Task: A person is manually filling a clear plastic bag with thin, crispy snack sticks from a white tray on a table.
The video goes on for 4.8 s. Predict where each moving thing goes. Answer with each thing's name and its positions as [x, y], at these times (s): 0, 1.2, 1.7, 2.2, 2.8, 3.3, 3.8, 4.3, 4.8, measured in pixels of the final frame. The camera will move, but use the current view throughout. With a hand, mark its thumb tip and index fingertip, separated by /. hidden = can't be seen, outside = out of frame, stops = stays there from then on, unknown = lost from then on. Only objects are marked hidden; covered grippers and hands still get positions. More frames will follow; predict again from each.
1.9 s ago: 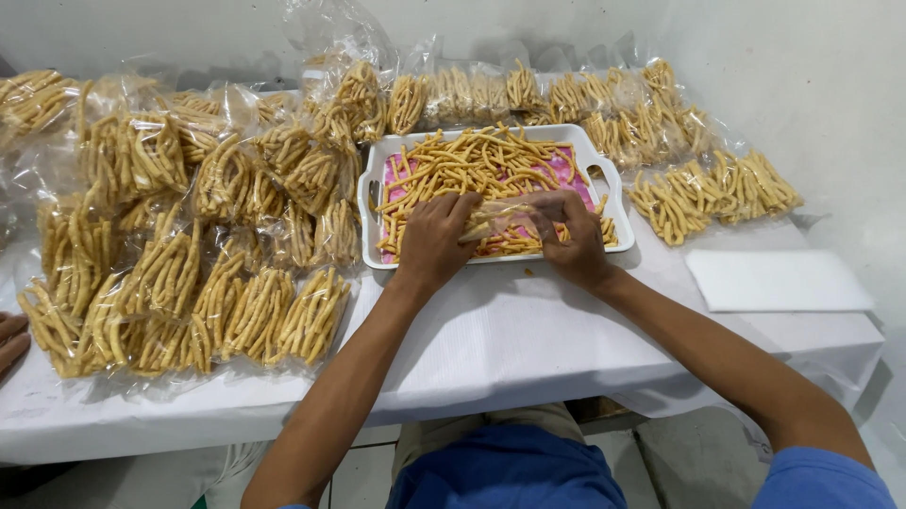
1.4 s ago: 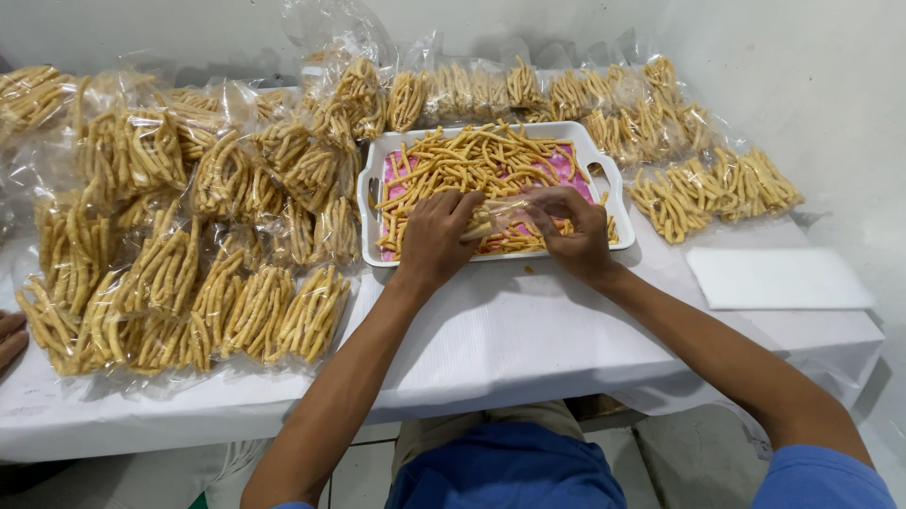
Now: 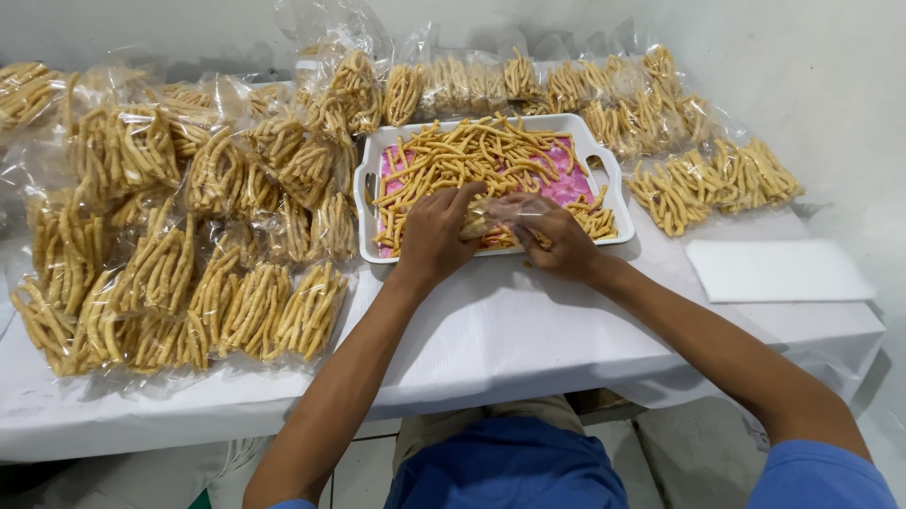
clear plastic bag of snack sticks: [494, 216] [494, 196] [497, 190] [501, 192] [499, 201] [500, 215] [499, 217] [509, 228] [502, 215]
thin yellow snack stick: hidden hidden hidden [532, 175] [517, 180] [503, 206] hidden hidden hidden
left hand: [478, 233]/[483, 190] [471, 230]/[461, 196] [477, 222]/[460, 185] [482, 227]/[467, 184] [483, 229]/[471, 187] [488, 237]/[486, 198] [486, 233]/[481, 197] [498, 239]/[507, 212] [486, 242]/[485, 197]
right hand: [511, 224]/[505, 225] [542, 203]/[533, 194] [554, 186]/[551, 179] [565, 165]/[558, 157] [549, 186]/[547, 170] [520, 218]/[521, 208] [523, 212]/[512, 192] [514, 222]/[514, 217] [543, 185]/[518, 202]

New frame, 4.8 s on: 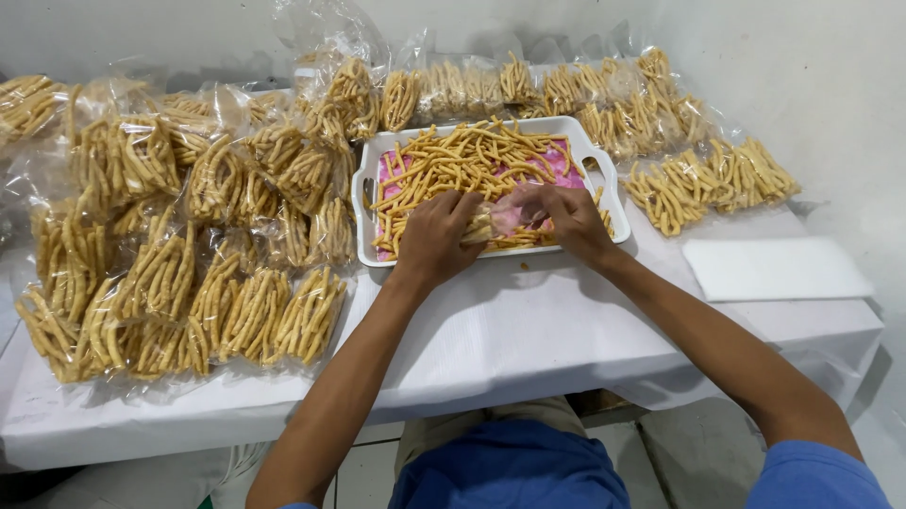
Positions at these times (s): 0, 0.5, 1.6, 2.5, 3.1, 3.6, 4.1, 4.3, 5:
clear plastic bag of snack sticks: [498, 218] [498, 221] [480, 192] [480, 191] [484, 191] [488, 202] [489, 213] stops
thin yellow snack stick: hidden hidden hidden hidden [569, 163] [518, 181] [491, 202] [487, 207] hidden
left hand: [483, 245]/[481, 199] [485, 244]/[488, 201] [466, 222]/[445, 198] [468, 220]/[443, 197] [467, 223]/[446, 193] [483, 235]/[455, 195] [486, 233]/[461, 197] [486, 234]/[464, 197] [488, 242]/[475, 204]
right hand: [538, 187]/[514, 204] [510, 230]/[507, 235] [540, 207]/[544, 203] [548, 201]/[539, 189] [609, 145]/[599, 143] [541, 180]/[550, 172] [517, 206]/[519, 195] [516, 213]/[519, 200] [505, 245]/[495, 221]

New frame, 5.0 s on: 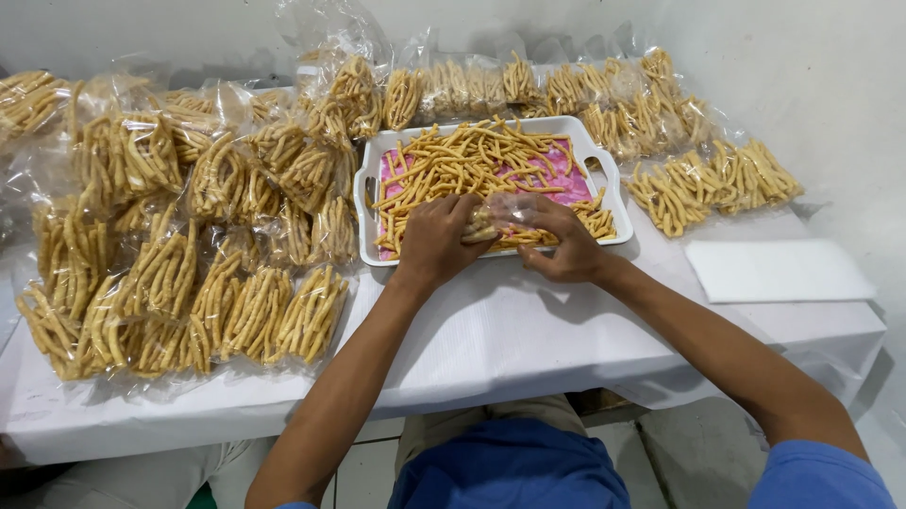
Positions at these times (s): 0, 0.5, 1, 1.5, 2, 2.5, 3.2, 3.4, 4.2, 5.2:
clear plastic bag of snack sticks: [494, 218] [496, 196] [493, 193] [493, 194] [493, 193] [495, 198] [496, 207] [495, 207] [494, 215] [493, 196]
thin yellow snack stick: hidden hidden hidden hidden hidden [520, 181] [503, 194] [498, 197] hidden hidden
left hand: [491, 242]/[479, 203] [486, 231]/[462, 196] [485, 227]/[456, 195] [484, 228]/[455, 193] [485, 228]/[456, 193] [490, 233]/[463, 192] [490, 236]/[468, 192] [490, 235]/[468, 191] [494, 235]/[474, 195] [484, 227]/[463, 189]
right hand: [509, 244]/[499, 221] [572, 167]/[571, 166] [556, 203]/[549, 191] [545, 211]/[550, 200] [557, 189]/[554, 184] [551, 181]/[548, 175] [529, 201]/[536, 194] [522, 207]/[527, 203] [524, 215]/[511, 225] [550, 198]/[549, 177]

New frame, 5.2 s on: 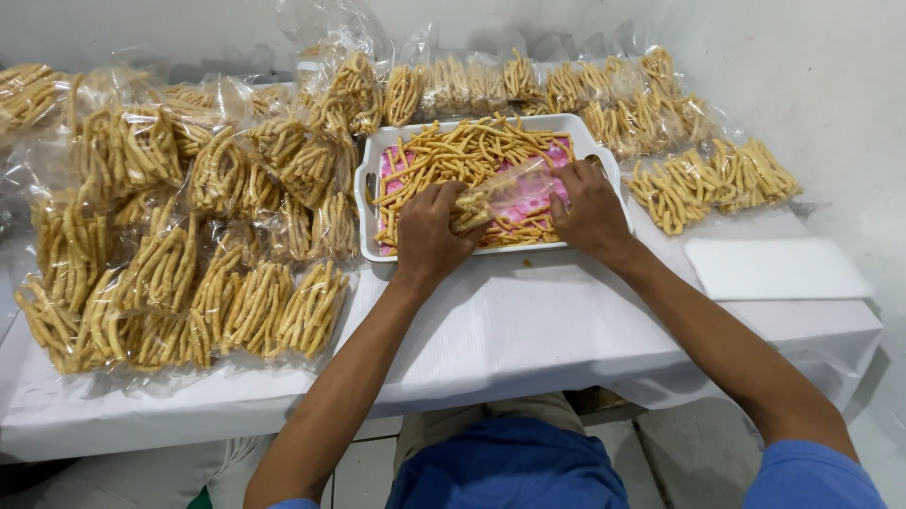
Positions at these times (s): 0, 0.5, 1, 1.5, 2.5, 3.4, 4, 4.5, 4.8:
clear plastic bag of snack sticks: [495, 195] [496, 194] [497, 196] [499, 202] [506, 218] [502, 205] [503, 210] [500, 212] [497, 198]
thin yellow snack stick: hidden [546, 172] [536, 185] [517, 188] hidden hidden hidden hidden hidden
left hand: [486, 225]/[465, 188] [487, 223]/[461, 189] [492, 229]/[463, 188] [480, 232]/[470, 191] [492, 236]/[492, 194] [489, 232]/[482, 185] [491, 232]/[485, 181] [489, 240]/[474, 188] [477, 229]/[453, 194]
right hand: [552, 197]/[551, 176] [560, 173]/[559, 169] [548, 179]/[561, 177] [543, 196]/[538, 181] [516, 216]/[515, 213] [521, 215]/[521, 212] [520, 222]/[518, 228] [532, 212]/[531, 226] [575, 175]/[568, 159]

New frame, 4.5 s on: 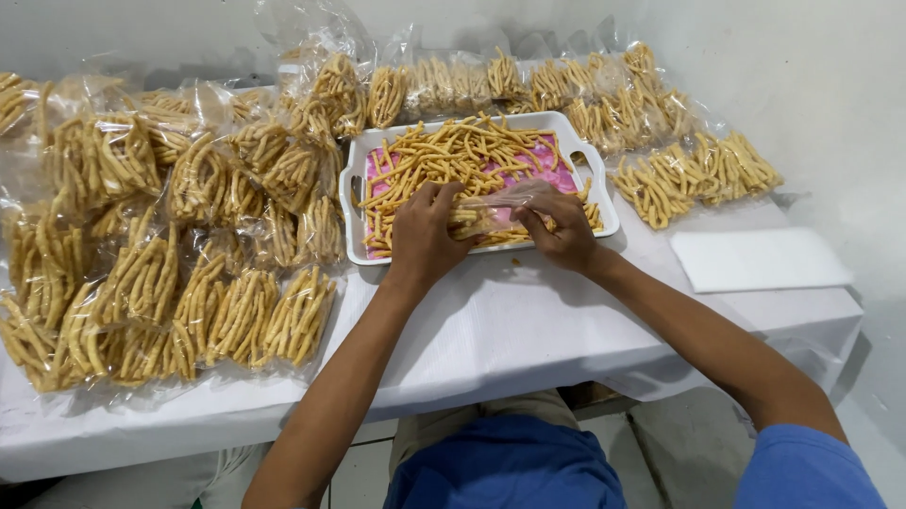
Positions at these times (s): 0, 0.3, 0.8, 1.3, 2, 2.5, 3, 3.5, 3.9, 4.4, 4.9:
clear plastic bag of snack sticks: [488, 211] [485, 197] [473, 173] [480, 186] [490, 186] [487, 199] [489, 209] [488, 207] [488, 208] [485, 214] [484, 216]
thin yellow snack stick: hidden hidden hidden hidden [519, 183] [503, 190] [494, 201] [496, 192] [498, 191] hidden hidden
left hand: [479, 240]/[462, 188] [467, 229]/[441, 194] [447, 209]/[429, 164] [459, 210]/[434, 188] [468, 222]/[456, 183] [468, 227]/[453, 187] [474, 230]/[463, 190] [476, 234]/[463, 191] [479, 234]/[462, 188] [478, 232]/[463, 196] [482, 232]/[468, 196]
right hand: [521, 210]/[520, 224] [562, 172]/[555, 156] [533, 221]/[534, 200] [538, 188]/[535, 178] [548, 179]/[540, 180] [528, 192]/[532, 184] [519, 206]/[520, 202] [525, 195]/[533, 197] [525, 200]/[525, 202] [510, 217]/[512, 217] [509, 215]/[506, 209]

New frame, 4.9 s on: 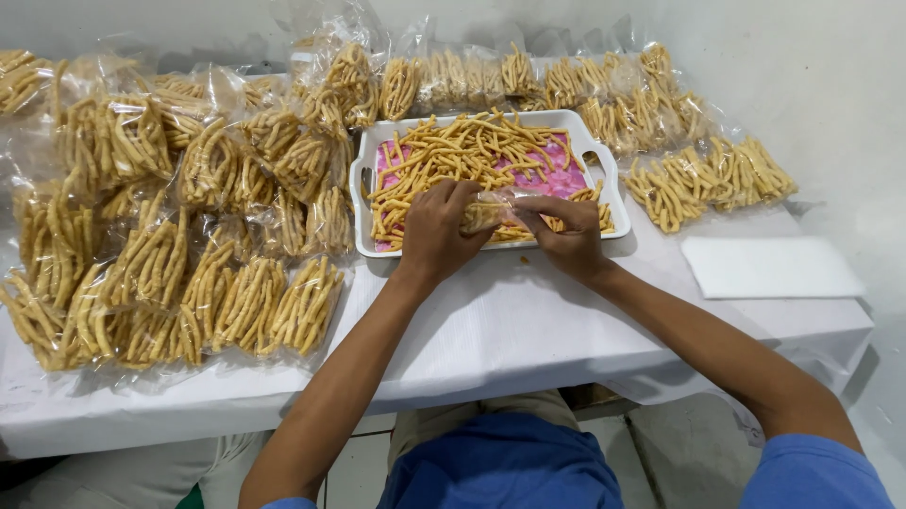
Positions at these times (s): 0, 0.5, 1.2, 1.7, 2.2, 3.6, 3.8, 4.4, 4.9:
clear plastic bag of snack sticks: [494, 211] [493, 212] [488, 185] [485, 186] [484, 185] [493, 181] [499, 188] [503, 199] [507, 208]
thin yellow snack stick: hidden hidden hidden hidden hidden [558, 158] [540, 175] [511, 192] hidden
left hand: [491, 227]/[478, 190] [490, 231]/[479, 193] [466, 224]/[449, 185] [468, 222]/[448, 182] [476, 218]/[446, 184] [459, 214]/[454, 174] [462, 218]/[461, 185] [467, 218]/[476, 187] [487, 215]/[492, 193]
right hand: [520, 211]/[517, 205] [517, 219]/[485, 213] [536, 171]/[548, 162] [519, 192]/[527, 179] [541, 198]/[539, 186] [594, 156]/[582, 154] [559, 174]/[565, 171] [534, 197]/[533, 193] [517, 214]/[519, 210]

